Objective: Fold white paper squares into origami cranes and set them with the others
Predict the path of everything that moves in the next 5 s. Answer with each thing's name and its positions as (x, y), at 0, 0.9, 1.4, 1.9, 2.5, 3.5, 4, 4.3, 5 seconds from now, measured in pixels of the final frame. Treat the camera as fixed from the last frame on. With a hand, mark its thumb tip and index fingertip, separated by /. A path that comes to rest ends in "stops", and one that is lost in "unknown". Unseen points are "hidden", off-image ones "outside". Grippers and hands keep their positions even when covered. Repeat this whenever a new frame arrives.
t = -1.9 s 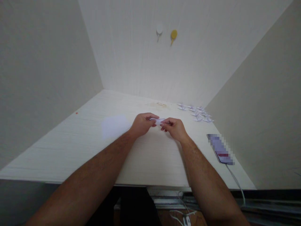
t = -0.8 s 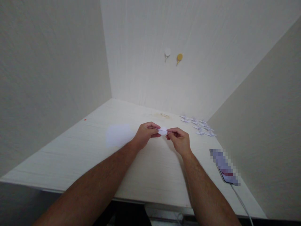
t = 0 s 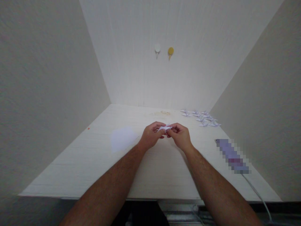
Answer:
left hand: (167, 130)/(165, 127) (167, 131)/(165, 128) (167, 132)/(165, 128) (166, 132)/(167, 126) (168, 131)/(166, 133) (166, 130)/(165, 134) (167, 134)/(165, 137) (167, 134)/(165, 138) (168, 134)/(166, 134)

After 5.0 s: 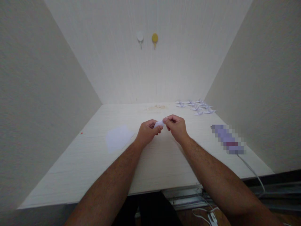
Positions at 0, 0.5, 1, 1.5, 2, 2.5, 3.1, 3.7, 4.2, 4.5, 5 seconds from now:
left hand: (163, 127)/(160, 128) (162, 124)/(160, 126) (158, 122)/(158, 124) (162, 125)/(160, 127) (163, 127)/(160, 129) (160, 125)/(158, 126) stops
right hand: (163, 119)/(164, 122) (161, 121)/(165, 122) (162, 120)/(164, 122) (160, 122)/(162, 123) (163, 119)/(162, 124) (160, 125)/(163, 128) (162, 122)/(161, 123) (162, 123)/(160, 125) (162, 123)/(162, 125) (161, 124)/(161, 125) (161, 125)/(158, 126)

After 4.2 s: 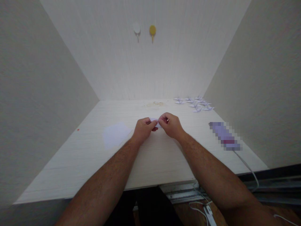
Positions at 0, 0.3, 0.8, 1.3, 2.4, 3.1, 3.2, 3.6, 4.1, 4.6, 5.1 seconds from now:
left hand: (159, 121)/(157, 124) (158, 121)/(157, 124) (157, 122)/(157, 123) (156, 120)/(155, 121) (156, 120)/(155, 122) (155, 117)/(155, 121) (148, 112)/(157, 121) (157, 121)/(154, 123) (159, 123)/(158, 124) (158, 123)/(158, 126) (157, 120)/(156, 123)
right hand: (160, 120)/(160, 121) (159, 121)/(159, 122) (159, 122)/(156, 122) (159, 124)/(154, 122) (158, 121)/(160, 123) (159, 120)/(160, 123) (159, 119)/(160, 120) (160, 119)/(160, 115) (160, 122)/(160, 123) (160, 122)/(159, 125) (160, 125)/(155, 125)

